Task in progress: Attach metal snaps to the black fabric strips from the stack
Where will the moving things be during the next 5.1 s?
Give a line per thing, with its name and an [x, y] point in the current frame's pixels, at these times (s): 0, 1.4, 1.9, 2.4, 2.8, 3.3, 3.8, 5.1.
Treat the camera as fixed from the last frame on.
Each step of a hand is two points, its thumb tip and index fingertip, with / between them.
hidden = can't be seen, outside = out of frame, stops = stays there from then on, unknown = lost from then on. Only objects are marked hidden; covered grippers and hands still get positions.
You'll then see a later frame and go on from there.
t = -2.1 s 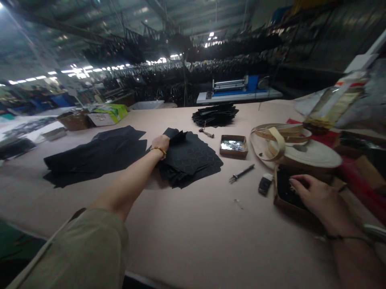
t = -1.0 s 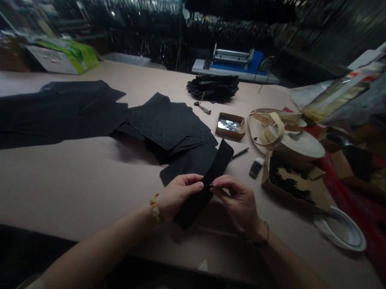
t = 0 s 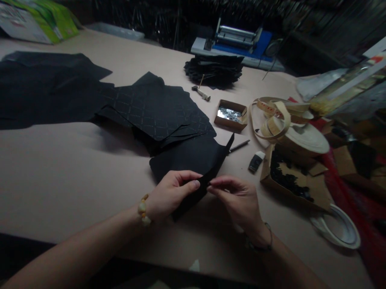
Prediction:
black fabric piece: [194, 167] [200, 166] [200, 166] [200, 165] [198, 165] [201, 164] [201, 165] [192, 143]
small metal snap: [209, 185] [208, 195] [210, 199] [210, 198] [211, 194] [211, 189] [210, 192] hidden
left hand: [205, 183]/[207, 180] [198, 201]/[205, 197] [198, 203]/[207, 197] [203, 204]/[207, 200] [205, 201]/[206, 197] [205, 194]/[205, 193] [203, 192]/[204, 188] [147, 116]/[150, 125]
right hand: [208, 188]/[211, 183] [222, 199]/[212, 207] [223, 204]/[216, 209] [226, 204]/[215, 208] [224, 200]/[216, 204] [229, 193]/[220, 199] [221, 192]/[217, 201] unknown

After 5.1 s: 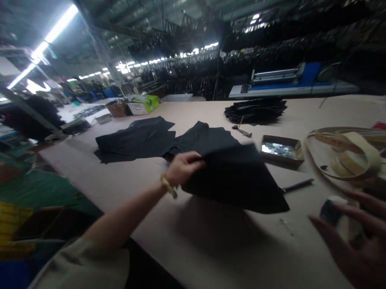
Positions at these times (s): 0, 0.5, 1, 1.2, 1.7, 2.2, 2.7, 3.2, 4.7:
black fabric piece: [235, 178] [144, 130] stops
black fabric piece: [205, 136] [205, 136] [212, 142] [214, 143] [214, 139] [243, 95] [269, 205] [262, 211] [264, 211]
left hand: [203, 158]/[203, 163] [184, 130]/[181, 128] [193, 137]/[190, 135] [194, 139]/[190, 135] [198, 136]/[194, 134] [213, 132]/[214, 129] [259, 218]/[260, 215] [260, 216]/[260, 218] [261, 232]/[265, 230]

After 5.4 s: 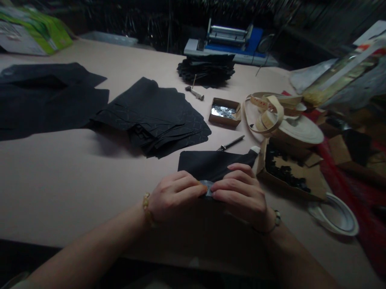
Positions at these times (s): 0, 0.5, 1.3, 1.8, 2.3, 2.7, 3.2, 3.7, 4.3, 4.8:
black fabric piece: [212, 167] [209, 170] [209, 167] [29, 49] [58, 91] stops
black fabric piece: [145, 103] [145, 103] [145, 103] [145, 103] [144, 82] [130, 104] [200, 181] [199, 185] [199, 184] [196, 183]
small metal snap: [209, 189] [205, 197] [212, 189] hidden hidden hidden hidden hidden hidden hidden
small metal snap: hidden hidden hidden hidden hidden [255, 149] [206, 178] [206, 182] [209, 181] hidden
left hand: [200, 194]/[207, 193] [198, 201]/[203, 199] [200, 190]/[201, 190] [68, 60]/[61, 55] [131, 78]/[125, 74] [130, 76]/[125, 76] [203, 174]/[203, 171] [206, 178]/[207, 179] [204, 179]/[207, 179] [202, 184]/[209, 184]
right hand: [220, 194]/[215, 200] [214, 199]/[211, 204] [217, 190]/[215, 193] unknown

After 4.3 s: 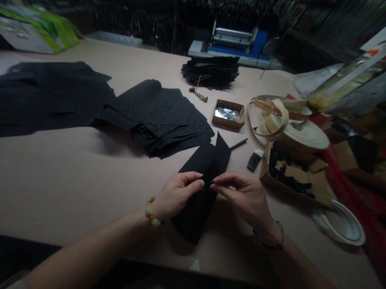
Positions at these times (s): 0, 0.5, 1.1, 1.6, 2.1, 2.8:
black fabric piece: [201, 186] [198, 185] [196, 182] [200, 174] [200, 172] [198, 170]
small metal snap: [212, 184] hidden hidden [213, 194] [213, 196] [209, 198]
left hand: [207, 182]/[210, 182] [204, 187]/[212, 187] [207, 195]/[211, 192] [205, 200]/[211, 195] [201, 204]/[212, 196] [200, 203]/[205, 201]
right hand: [210, 185]/[213, 181] [212, 191]/[214, 190] [216, 187]/[213, 184] [222, 197]/[218, 203] [225, 199]/[219, 205] [222, 204]/[217, 208]

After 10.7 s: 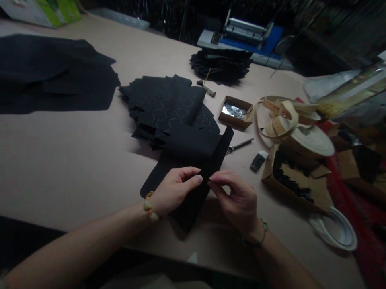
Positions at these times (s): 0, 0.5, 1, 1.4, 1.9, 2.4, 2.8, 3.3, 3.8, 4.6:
black fabric piece: [193, 165] [192, 165] [166, 155] stops
pronged metal hand tool: [241, 145] [241, 145] [241, 145] [247, 141] [204, 174] [205, 178] [205, 179] [203, 180] [205, 179] [202, 177]
small metal snap: [209, 182] [208, 183] [211, 173] [210, 176] [208, 180] [210, 178] [208, 179] stops
left hand: [208, 177]/[209, 176] [206, 179]/[210, 177] [186, 135]/[188, 122] [250, 145]/[244, 140] [201, 178]/[199, 180] [197, 182]/[195, 186] [193, 186]/[195, 188] [192, 189]/[195, 189] [192, 188]/[196, 188] [196, 182]/[194, 182]
right hand: [212, 183]/[210, 182] [210, 183]/[212, 181] [214, 174]/[210, 174] [212, 185]/[208, 183] [213, 181]/[212, 183] [213, 180]/[211, 183] [213, 180]/[211, 184] [212, 181]/[210, 183] [211, 179]/[210, 183] [211, 180]/[209, 179]

